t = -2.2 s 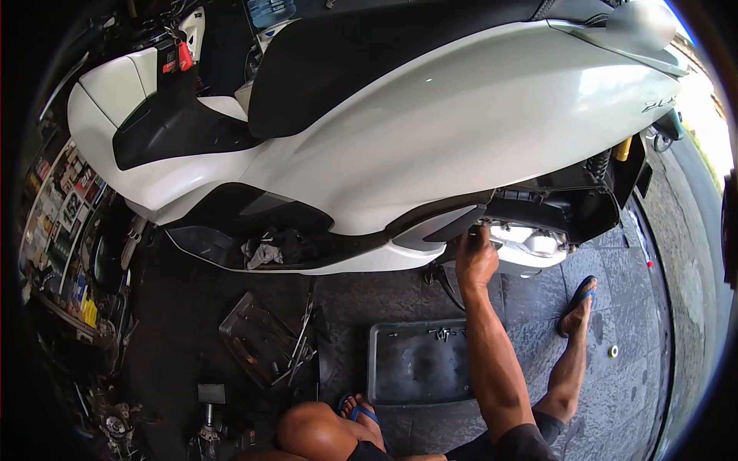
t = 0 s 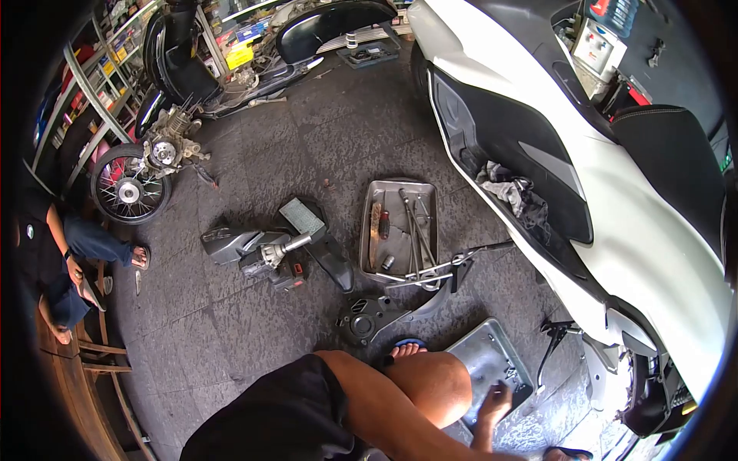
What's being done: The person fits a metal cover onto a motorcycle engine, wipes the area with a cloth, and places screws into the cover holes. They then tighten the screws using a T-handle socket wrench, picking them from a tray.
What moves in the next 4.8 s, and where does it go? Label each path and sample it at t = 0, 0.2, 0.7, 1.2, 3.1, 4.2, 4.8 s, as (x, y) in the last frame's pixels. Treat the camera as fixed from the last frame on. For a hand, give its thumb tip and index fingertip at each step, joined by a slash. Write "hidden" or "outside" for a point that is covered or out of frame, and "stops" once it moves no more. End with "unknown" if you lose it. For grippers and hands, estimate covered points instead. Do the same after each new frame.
T-handle socket wrench: (424, 274) (424, 274) (434, 269) (425, 271) (585, 344) hidden (541, 410)
left hand: outside (561, 368)/(560, 363) (424, 261)/(412, 260) (415, 261)/(402, 260) (585, 382)/(552, 383) (585, 404)/(574, 391) (559, 426)/(534, 429)
right hand: (495, 385)/(499, 380) (464, 400)/(467, 396) (455, 410)/(440, 409) (456, 407)/(449, 396) (431, 384)/(427, 375) (370, 385)/(376, 388) (479, 446)/(504, 444)

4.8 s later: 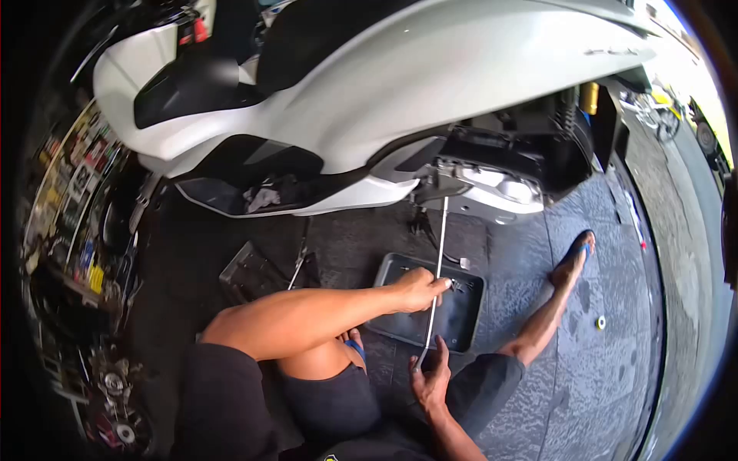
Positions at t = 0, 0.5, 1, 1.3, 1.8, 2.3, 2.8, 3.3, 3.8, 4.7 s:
T-handle socket wrench: (437, 282) (461, 273) (466, 268) (472, 265) (468, 267) (465, 266) stops
left hand: (451, 277)/(436, 301) (474, 269)/(462, 292) (478, 259)/(469, 282) (486, 293)/(473, 310) (480, 297)/(468, 310) (476, 290)/(462, 295) (477, 291)/(463, 294) (476, 289)/(462, 293) (475, 289)/(461, 293) (477, 279)/(464, 289)
right hand: (420, 356)/(442, 334) (449, 340)/(460, 328) (455, 330)/(467, 320) (482, 318)/(457, 316) (445, 342)/(452, 324) (417, 357)/(415, 351) (412, 358)/(413, 349) (411, 353)/(416, 340) (452, 336)/(480, 312) (470, 319)/(455, 323)

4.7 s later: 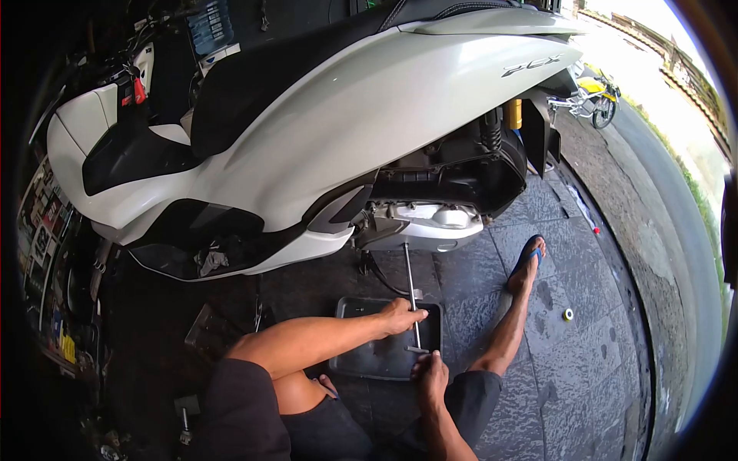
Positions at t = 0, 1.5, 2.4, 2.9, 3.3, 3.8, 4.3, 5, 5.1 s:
T-handle socket wrench: (412, 296) (428, 296) (422, 296) (418, 294) (418, 295) (390, 274) (381, 273) stops
left hand: (429, 310)/(418, 321) (508, 355)/(490, 335) (505, 354)/(491, 337) (504, 344)/(491, 333) (408, 276)/(403, 291) (388, 251)/(396, 273) (385, 264)/(391, 284) (397, 299)/(396, 319) (397, 301)/(394, 320)
right hand: (430, 348)/(417, 354) (428, 337)/(428, 320) (445, 328)/(431, 324) (437, 324)/(422, 322) (425, 342)/(424, 336) (396, 314)/(404, 305) (384, 314)/(387, 309) (369, 334)/(351, 331) (370, 350)/(374, 327)

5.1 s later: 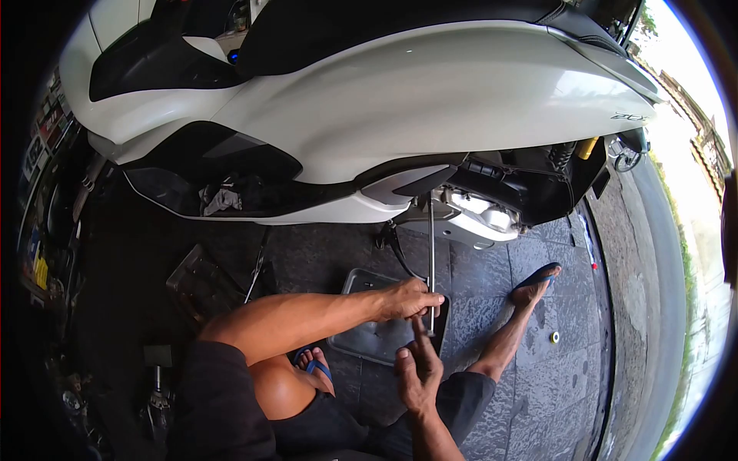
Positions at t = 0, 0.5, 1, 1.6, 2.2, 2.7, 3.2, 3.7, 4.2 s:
right hand: (414, 345)/(419, 320) (413, 347)/(430, 317) (431, 347)/(449, 317) (427, 330)/(442, 319) (445, 337)/(441, 317) (442, 320)/(422, 332) (450, 325)/(431, 335) (449, 317)/(435, 324) (452, 323)/(433, 332)

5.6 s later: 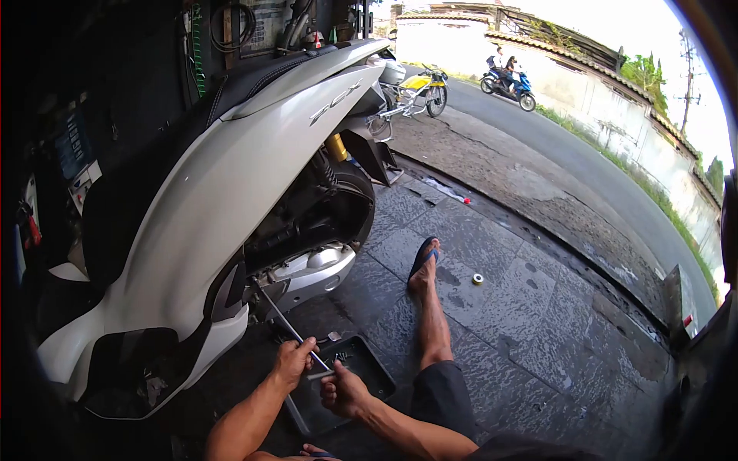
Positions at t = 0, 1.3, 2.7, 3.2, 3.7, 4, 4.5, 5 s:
T-handle socket wrench: (292, 330) (288, 329) (284, 323) (283, 328) (284, 325) (283, 322) (322, 311) (317, 307)
left hand: (315, 338)/(317, 350) (307, 330)/(311, 343) (409, 315)/(378, 311) (406, 335)/(382, 329) (409, 330)/(386, 323) (384, 311)/(375, 316) (323, 304)/(329, 317) (319, 301)/(328, 312)
right hand: (336, 358)/(324, 377) (329, 377)/(332, 352) (316, 349)/(306, 337) (309, 355)/(297, 347) (317, 350)/(295, 346) (325, 347)/(304, 348) (343, 343)/(342, 332) (337, 340)/(336, 329)

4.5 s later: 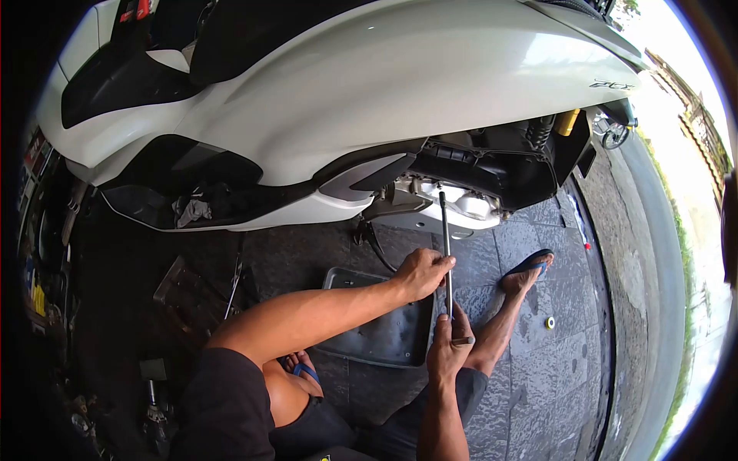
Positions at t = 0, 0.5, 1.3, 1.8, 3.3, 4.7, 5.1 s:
left hand: (453, 256)/(446, 272) (451, 250)/(448, 266) (466, 293)/(457, 309) (471, 286)/(461, 298) (471, 279)/(461, 291) (471, 279)/(458, 292) (468, 275)/(456, 288)
right hand: (445, 313)/(450, 299) (443, 305)/(448, 292) (430, 356)/(435, 329) (390, 376)/(393, 354) (477, 318)/(460, 333) (481, 319)/(459, 331) (469, 318)/(452, 329)

